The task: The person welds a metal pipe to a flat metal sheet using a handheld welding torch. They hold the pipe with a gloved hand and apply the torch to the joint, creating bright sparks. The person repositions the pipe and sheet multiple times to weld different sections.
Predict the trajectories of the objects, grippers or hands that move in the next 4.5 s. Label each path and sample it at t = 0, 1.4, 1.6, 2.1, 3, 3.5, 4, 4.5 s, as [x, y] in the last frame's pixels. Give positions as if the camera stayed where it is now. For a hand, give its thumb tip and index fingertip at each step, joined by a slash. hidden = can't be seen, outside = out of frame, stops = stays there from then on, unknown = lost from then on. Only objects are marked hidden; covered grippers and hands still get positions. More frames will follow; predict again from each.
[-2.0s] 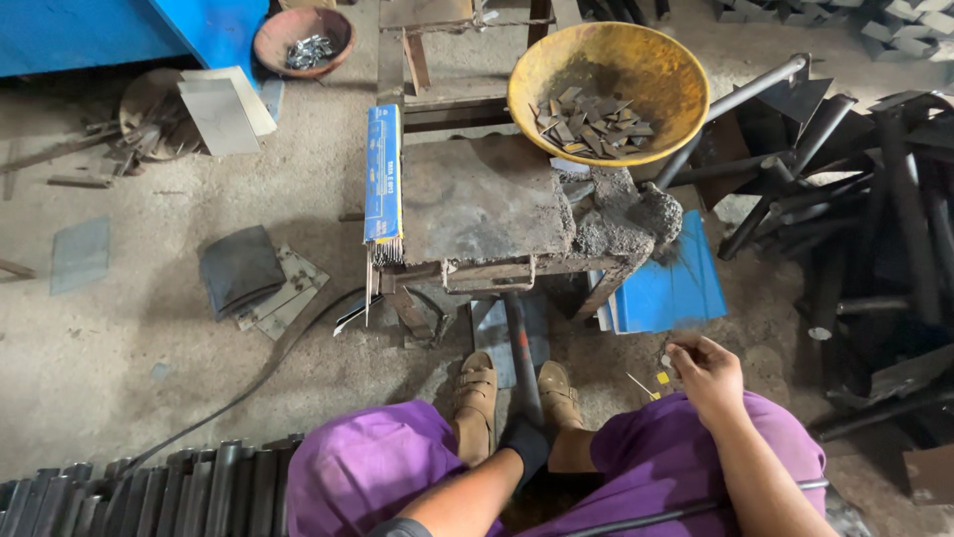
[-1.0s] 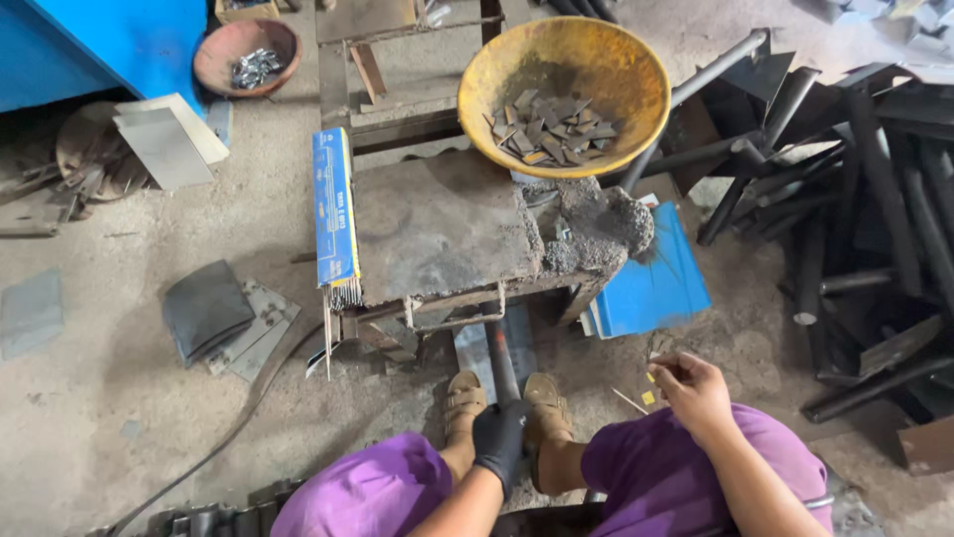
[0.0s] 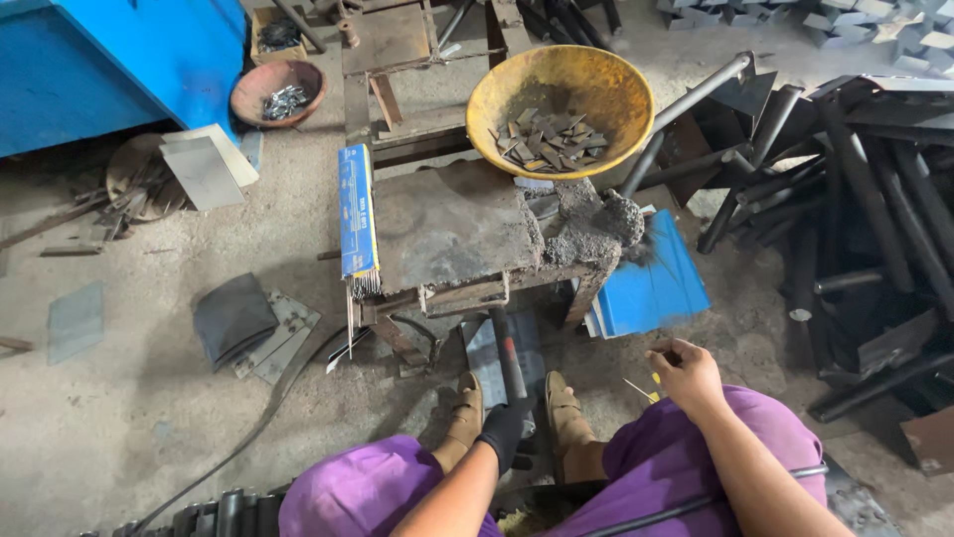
left hand: [535, 398]/[531, 412] [510, 402]/[495, 381] [528, 416]/[525, 421] [538, 412]/[531, 411] [548, 447]/[526, 381] [538, 521]/[578, 454] [541, 518]/[583, 458] [485, 381]/[441, 341]

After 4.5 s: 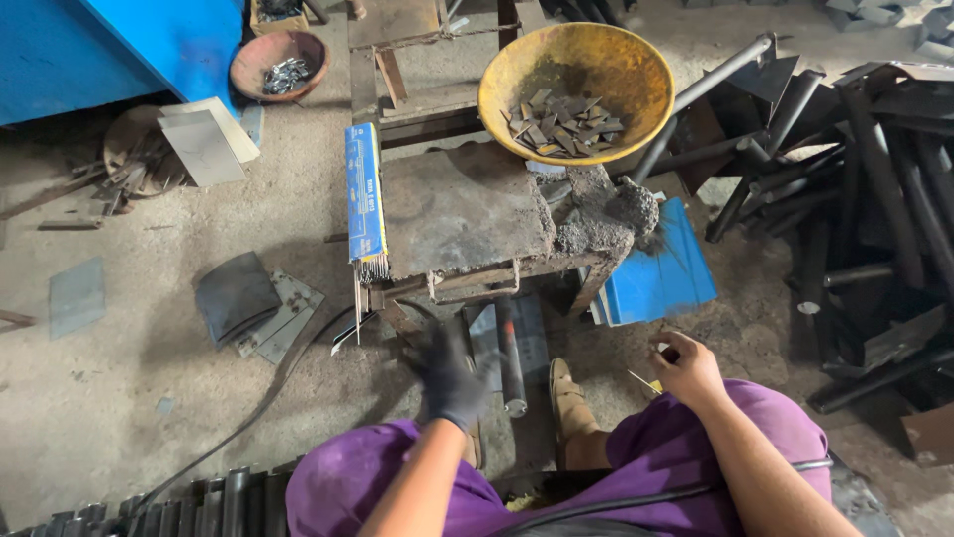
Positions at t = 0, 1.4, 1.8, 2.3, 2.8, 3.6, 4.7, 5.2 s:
metal pipe with attached base plate: [508, 345] [515, 334] [514, 329] [503, 339] [510, 343] [510, 343] [522, 322] [514, 325]
left hand: [491, 360]/[447, 319] [534, 394]/[544, 379] [538, 387]/[548, 372] [505, 410]/[515, 365] [468, 395]/[452, 336] [448, 367]/[420, 330] [549, 384]/[554, 368] [535, 392]/[546, 377]
right hand: [650, 355]/[654, 340] [651, 362]/[656, 346] [651, 363]/[655, 350] [662, 363]/[664, 353] [661, 369]/[666, 358] [630, 367]/[629, 350] [628, 367]/[626, 350] [640, 364]/[640, 348]

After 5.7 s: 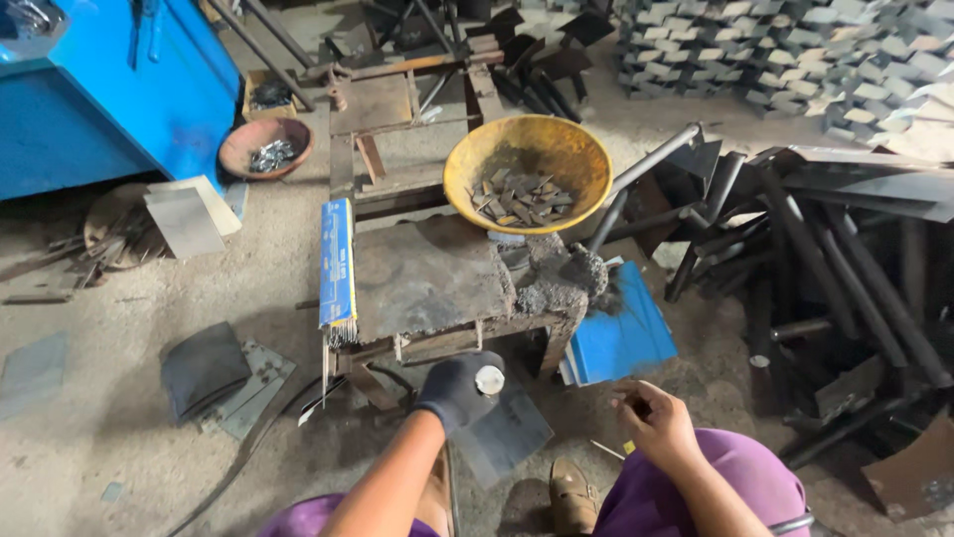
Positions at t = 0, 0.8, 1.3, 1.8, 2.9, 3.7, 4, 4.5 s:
metal pipe with attached base plate: [492, 410] [469, 385] [423, 323] [413, 319] [410, 270] stops
left hand: [495, 387]/[497, 368] [450, 356]/[476, 284] [425, 310]/[436, 270] [420, 309]/[431, 260] [400, 320]/[394, 316] [409, 324]/[401, 319] [412, 324]/[407, 321] [474, 358]/[478, 354]
right hand: [619, 406]/[618, 392] [629, 385]/[631, 372] [610, 385]/[613, 370] [614, 394]/[615, 382] [534, 237]/[543, 234] [518, 211]/[527, 208] [513, 203]/[524, 193] [495, 352]/[497, 336]

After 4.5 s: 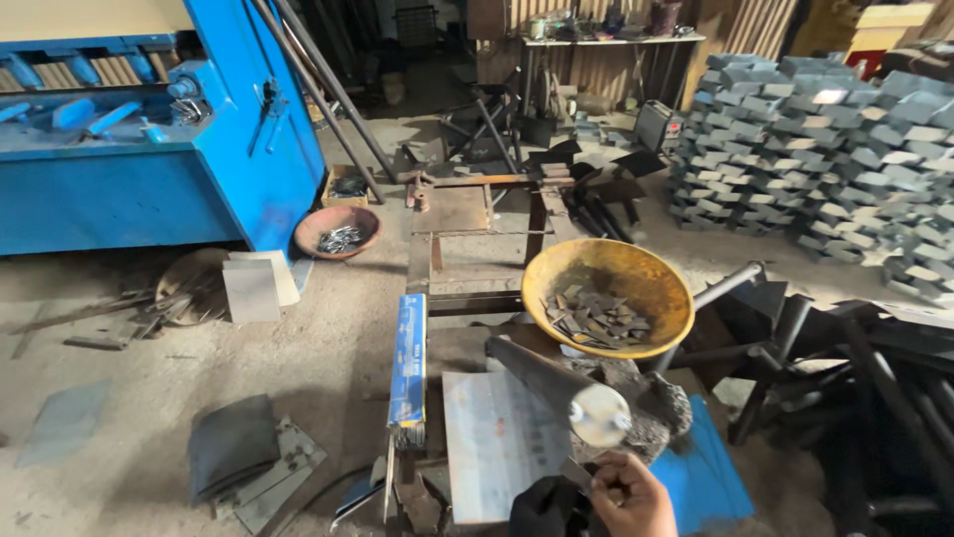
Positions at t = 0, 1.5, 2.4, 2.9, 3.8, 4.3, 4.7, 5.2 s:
small flat metal piece: [575, 474] [517, 498] [515, 411] hidden hidden hidden hidden hidden
welding electrode holder with rod: hidden [929, 456] [680, 458] [676, 438] [665, 448] [663, 442] [654, 443] [635, 438]
left hand: [573, 488]/[576, 483] [523, 518]/[525, 519] [519, 423]/[512, 419] [507, 382]/[503, 379] [508, 377]/[509, 376] [496, 374]/[495, 375] [505, 368]/[496, 368] [509, 382]/[502, 372]
right hand: [600, 484]/[602, 466] outside/[909, 418] [655, 444]/[669, 441] [659, 424]/[667, 427] [651, 437]/[658, 434] [643, 435]/[650, 431] [619, 447]/[643, 442] [602, 459]/[635, 442]

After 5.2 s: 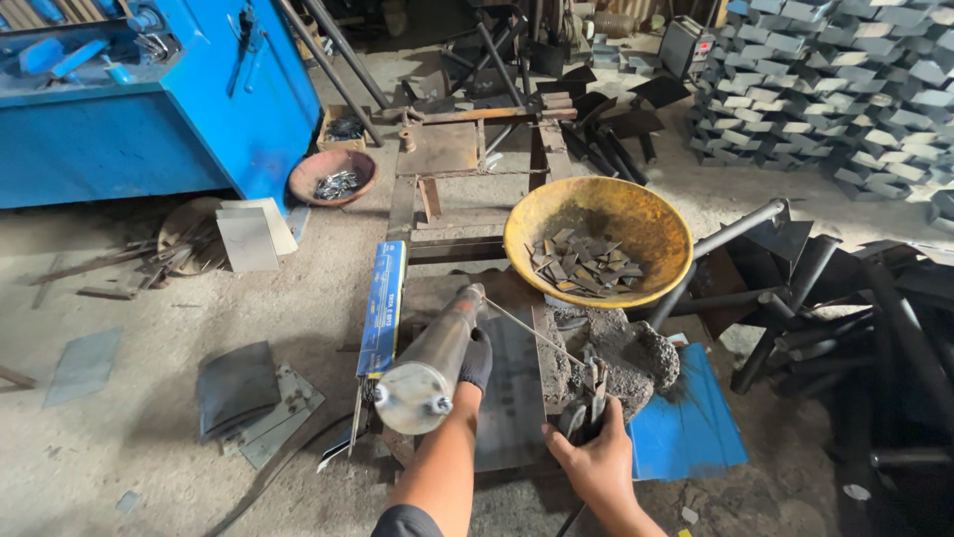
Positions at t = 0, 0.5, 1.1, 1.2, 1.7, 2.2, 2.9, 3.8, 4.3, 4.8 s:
welding electrode holder with rod: [586, 406] [587, 406] [592, 411] [592, 411] [587, 412] [580, 421] [581, 423] [608, 423] stops
right hand: [549, 428]/[586, 409] [550, 428]/[586, 412] [556, 430]/[587, 412] [555, 430]/[587, 412] [553, 434]/[588, 414] [549, 441]/[581, 416] [546, 441]/[581, 418] [579, 427]/[595, 417] stops

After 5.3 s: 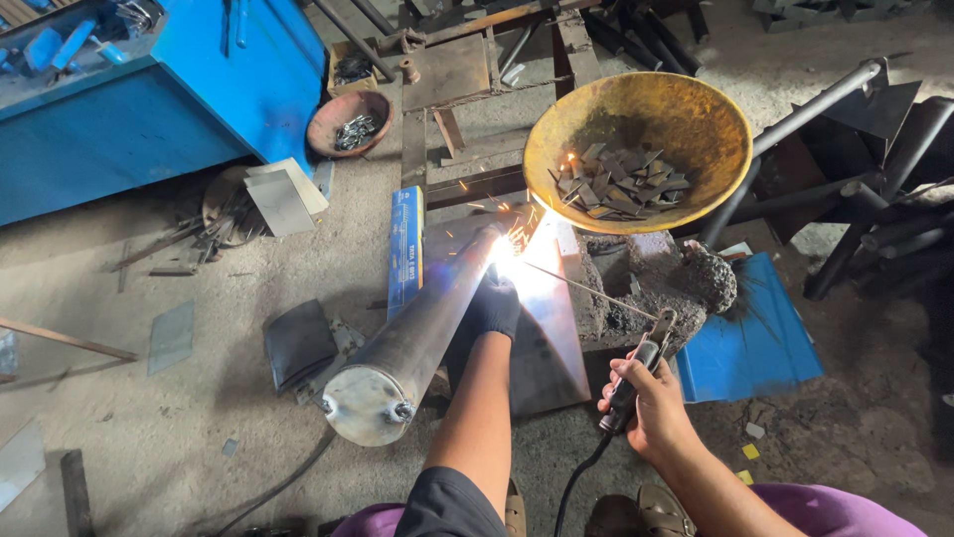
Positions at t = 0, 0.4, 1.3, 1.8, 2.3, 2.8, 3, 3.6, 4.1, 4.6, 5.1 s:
metal pipe with attached base plate: [440, 309] [440, 309] [440, 309] [440, 309] [443, 339] [455, 326] stops
welding electrode holder with rod: [645, 357] [667, 354] [673, 347] [670, 344] [650, 321] [618, 330] [614, 326] [626, 323] [629, 323] stops
left hand: [498, 276]/[488, 262] [498, 271]/[488, 259] [512, 277]/[488, 252] [492, 282]/[445, 246] [477, 313]/[473, 272] [479, 313]/[468, 280] [481, 311]/[471, 283] [475, 312]/[466, 283] stops
right hand: [622, 361]/[630, 360] [634, 352]/[645, 354] [648, 343]/[651, 342] [642, 339]/[668, 325] [613, 358]/[664, 295] [584, 367]/[632, 299] [585, 367]/[630, 302] [595, 358]/[638, 300] stops

